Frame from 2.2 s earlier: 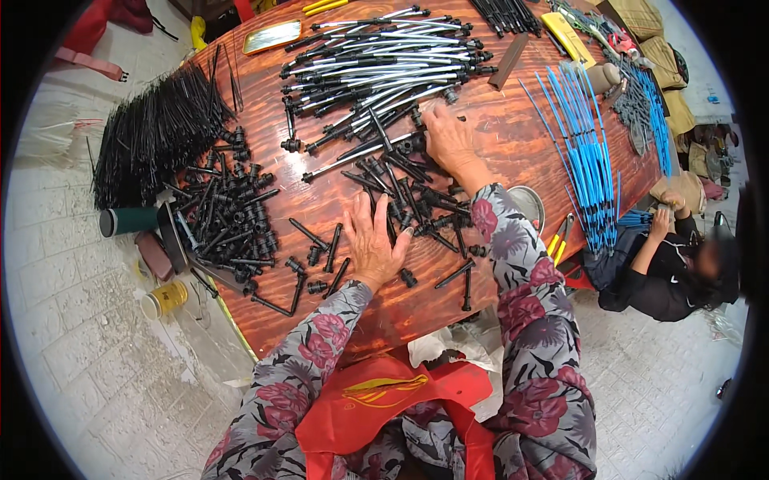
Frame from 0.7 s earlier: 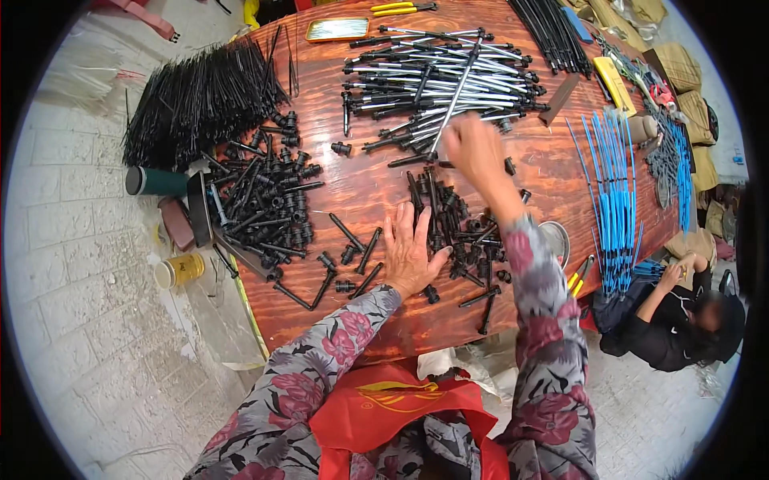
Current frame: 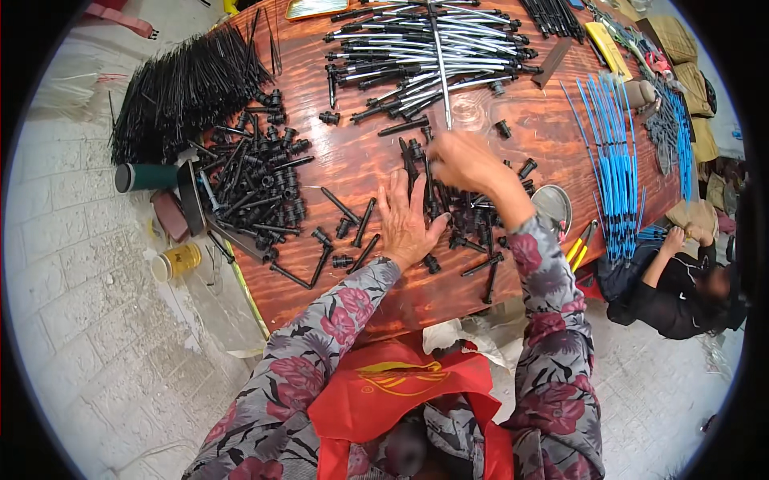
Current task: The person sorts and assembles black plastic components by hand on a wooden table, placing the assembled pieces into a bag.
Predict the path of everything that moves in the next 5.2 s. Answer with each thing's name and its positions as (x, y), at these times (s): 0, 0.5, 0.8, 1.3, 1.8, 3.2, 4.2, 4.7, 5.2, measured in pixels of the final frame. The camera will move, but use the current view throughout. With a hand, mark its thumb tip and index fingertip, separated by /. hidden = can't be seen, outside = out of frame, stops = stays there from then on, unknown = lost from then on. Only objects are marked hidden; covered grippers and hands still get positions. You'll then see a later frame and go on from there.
bunch of black plastic stems and fittings: (463, 206) (466, 201) (486, 193) (467, 200) (447, 197) (434, 201) (432, 224) (421, 229) (425, 229)
left hand: (446, 219)/(424, 176) (444, 219)/(421, 178) (438, 221)/(417, 190) (447, 216)/(429, 174) (430, 151)/(428, 121) (428, 288)/(442, 240) (434, 212)/(433, 180) (435, 217)/(440, 186) (426, 201)/(428, 182)
right hand: (442, 163)/(444, 156) (418, 154)/(415, 149) (350, 117)/(345, 112) (436, 200)/(435, 180) (464, 157)/(471, 142) (470, 297)/(479, 275) (451, 233)/(464, 208) (504, 280)/(515, 271) (475, 246)/(488, 245)

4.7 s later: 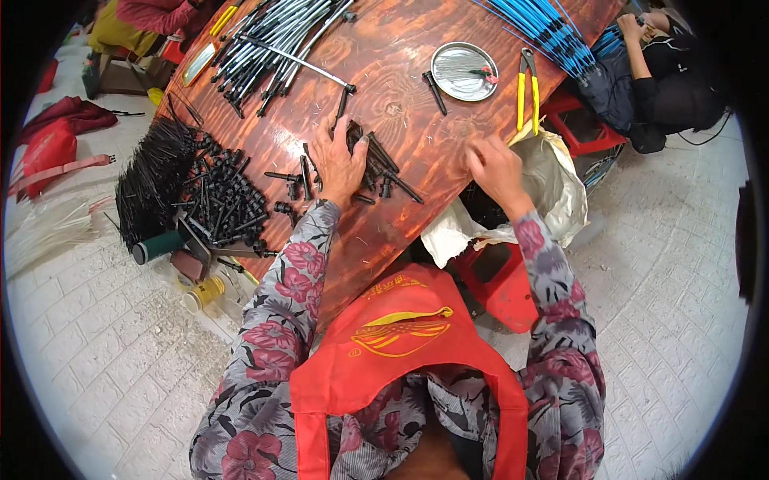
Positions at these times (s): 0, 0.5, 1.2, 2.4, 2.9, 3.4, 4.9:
bunch of black plastic stems and fittings: (373, 162) (382, 161) (402, 168) hidden hidden hidden hidden
small bunch of black plastic stems: (293, 187) (293, 187) (293, 187) (301, 198) (371, 181) (498, 187) hidden
large heap of black plastic stems and fittings: (222, 196) (222, 196) (222, 196) (222, 196) (222, 196) (222, 196) (249, 191)
left hand: (363, 142)/(346, 116) (350, 136)/(343, 121) (398, 211)/(381, 180) (303, 252)/(282, 244) (368, 215)/(358, 198) (442, 203)/(447, 188) (254, 201)/(233, 202)
right hand: (468, 157)/(472, 142) (421, 144)/(436, 137) (385, 184)/(369, 152) (300, 217)/(278, 193) (379, 186)/(364, 167) (507, 196)/(504, 175) (237, 193)/(234, 180)

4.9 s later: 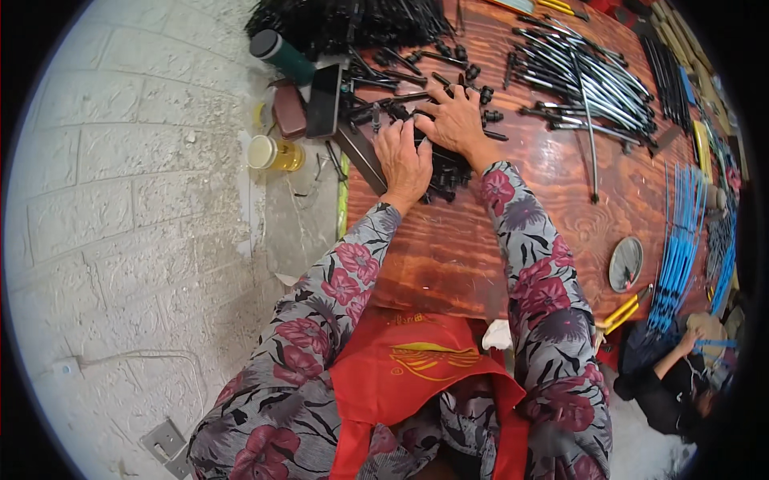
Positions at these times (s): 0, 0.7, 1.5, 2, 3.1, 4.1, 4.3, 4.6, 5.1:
large heap of black plastic stems and fittings: (435, 134) (517, 215) (525, 203) (525, 203) (523, 214) (573, 305) (571, 333) (560, 354) hidden
gray-blue plastic stem: (376, 120) (376, 120) (565, 212) hidden hidden hidden hidden hidden hidden
left hand: (426, 145)/(409, 121) (494, 217)/(489, 184) (452, 222)/(452, 190) (446, 195)/(446, 162) (488, 250)/(479, 201) (544, 288)/(576, 286) (549, 320)/(577, 325) (553, 338)/(570, 346) (468, 201)/(472, 175)
right hand: (420, 119)/(424, 105) (516, 170)/(516, 158) (522, 206)/(522, 206) (706, 276)/(699, 268) (537, 181)/(558, 158) (575, 285)/(585, 280) (572, 320)/(580, 317) (558, 345)/(564, 341) (544, 264)/(560, 248)

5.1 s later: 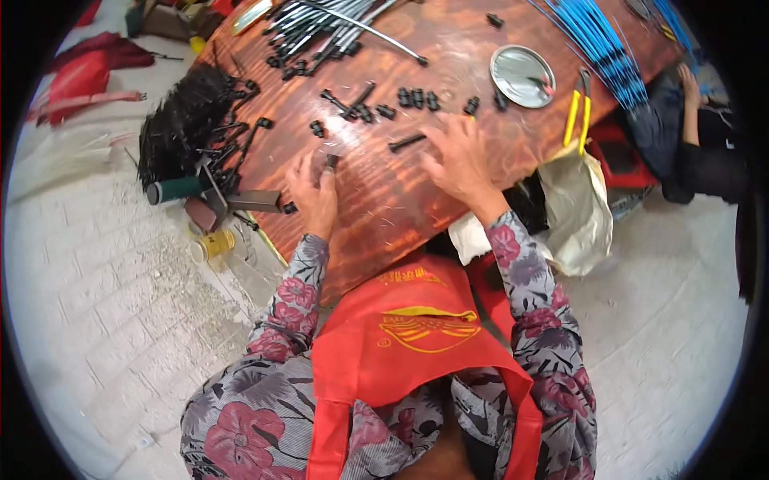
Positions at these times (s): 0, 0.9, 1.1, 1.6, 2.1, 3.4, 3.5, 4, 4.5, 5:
black smartphone: (214, 194) (214, 194) (214, 194) (214, 194) (214, 194) (214, 194) (214, 194) (212, 189) (253, 272) (269, 296)
left hand: (328, 170)/(313, 151) (417, 134)/(407, 108) (424, 134)/(414, 107) (424, 132)/(411, 102) (427, 138)/(420, 119) (259, 203)/(248, 200) (237, 206)/(223, 206) (233, 189)/(209, 189) (282, 289)/(266, 273) (307, 293)/(275, 301)
right hand: (431, 152)/(426, 126) (503, 185)/(504, 164) (521, 169)/(527, 150) (502, 144)/(510, 128) (526, 16)/(524, 6) (237, 188)/(220, 180) (236, 184)/(218, 176) (287, 147)/(269, 144) (239, 177)/(230, 176) (238, 169)/(235, 166)

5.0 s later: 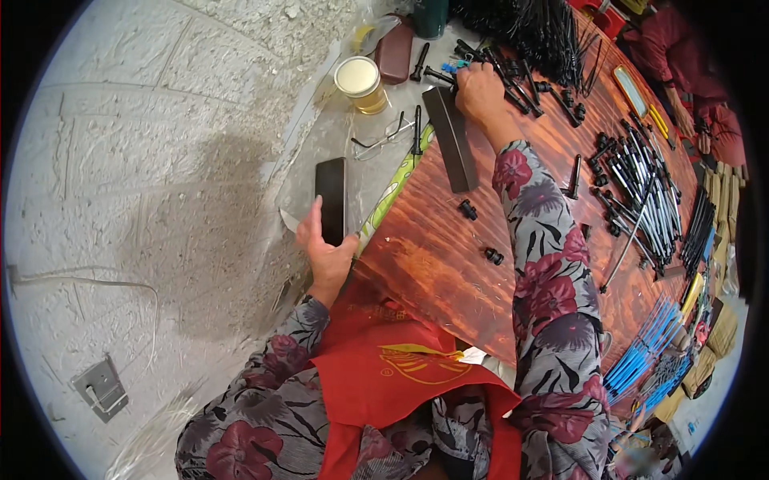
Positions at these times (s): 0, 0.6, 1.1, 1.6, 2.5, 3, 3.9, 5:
black smartphone: (330, 202) (344, 193) (348, 183) stops
left hand: (351, 237)/(316, 199) (373, 228)/(340, 189) (392, 199)/(385, 185) (420, 152)/(409, 152) (414, 157)/(403, 161) (421, 163)/(409, 164) (471, 229)/(470, 224) (440, 68)/(435, 62)
right hand: (467, 89)/(467, 82) (527, 157)/(530, 152) (463, 84)/(460, 78) (459, 83)/(458, 77) (516, 121)/(523, 121) (416, 68)/(431, 71) (475, 83)/(479, 64) (488, 66)/(492, 66)

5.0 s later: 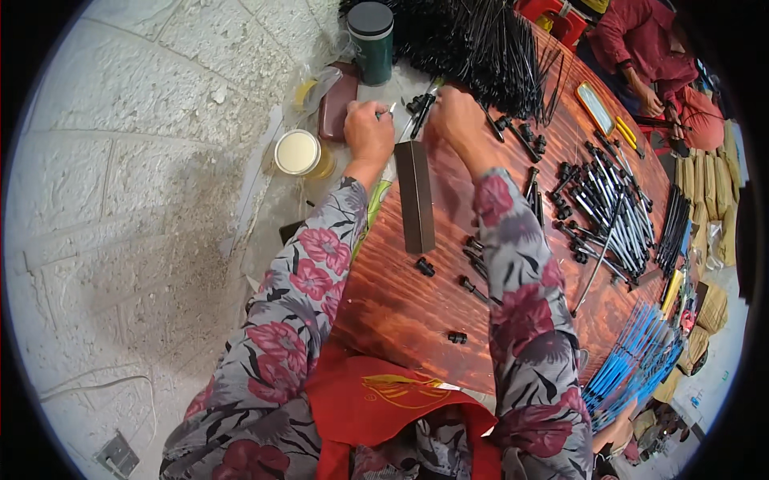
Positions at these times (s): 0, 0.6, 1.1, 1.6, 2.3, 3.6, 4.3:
dark green tumbler with gray lid: (371, 43) (371, 43) (371, 43) (371, 43) (423, 69) (416, 59) (416, 59)
handful of black plastic stems: (442, 114) (421, 103) (478, 156) (480, 257) stops
left hand: (389, 115)/(384, 108) (406, 105)/(408, 89) (455, 146)/(466, 133) (402, 166)/(401, 153) (409, 226)/(410, 209) (420, 261)/(413, 229) (416, 260)/(409, 229)
right hand: (440, 106)/(444, 105) (421, 96)/(432, 94) (502, 134)/(504, 140) (425, 96)/(438, 65) (418, 64)/(420, 26) (371, 90)/(373, 77) (449, 133)/(450, 126)

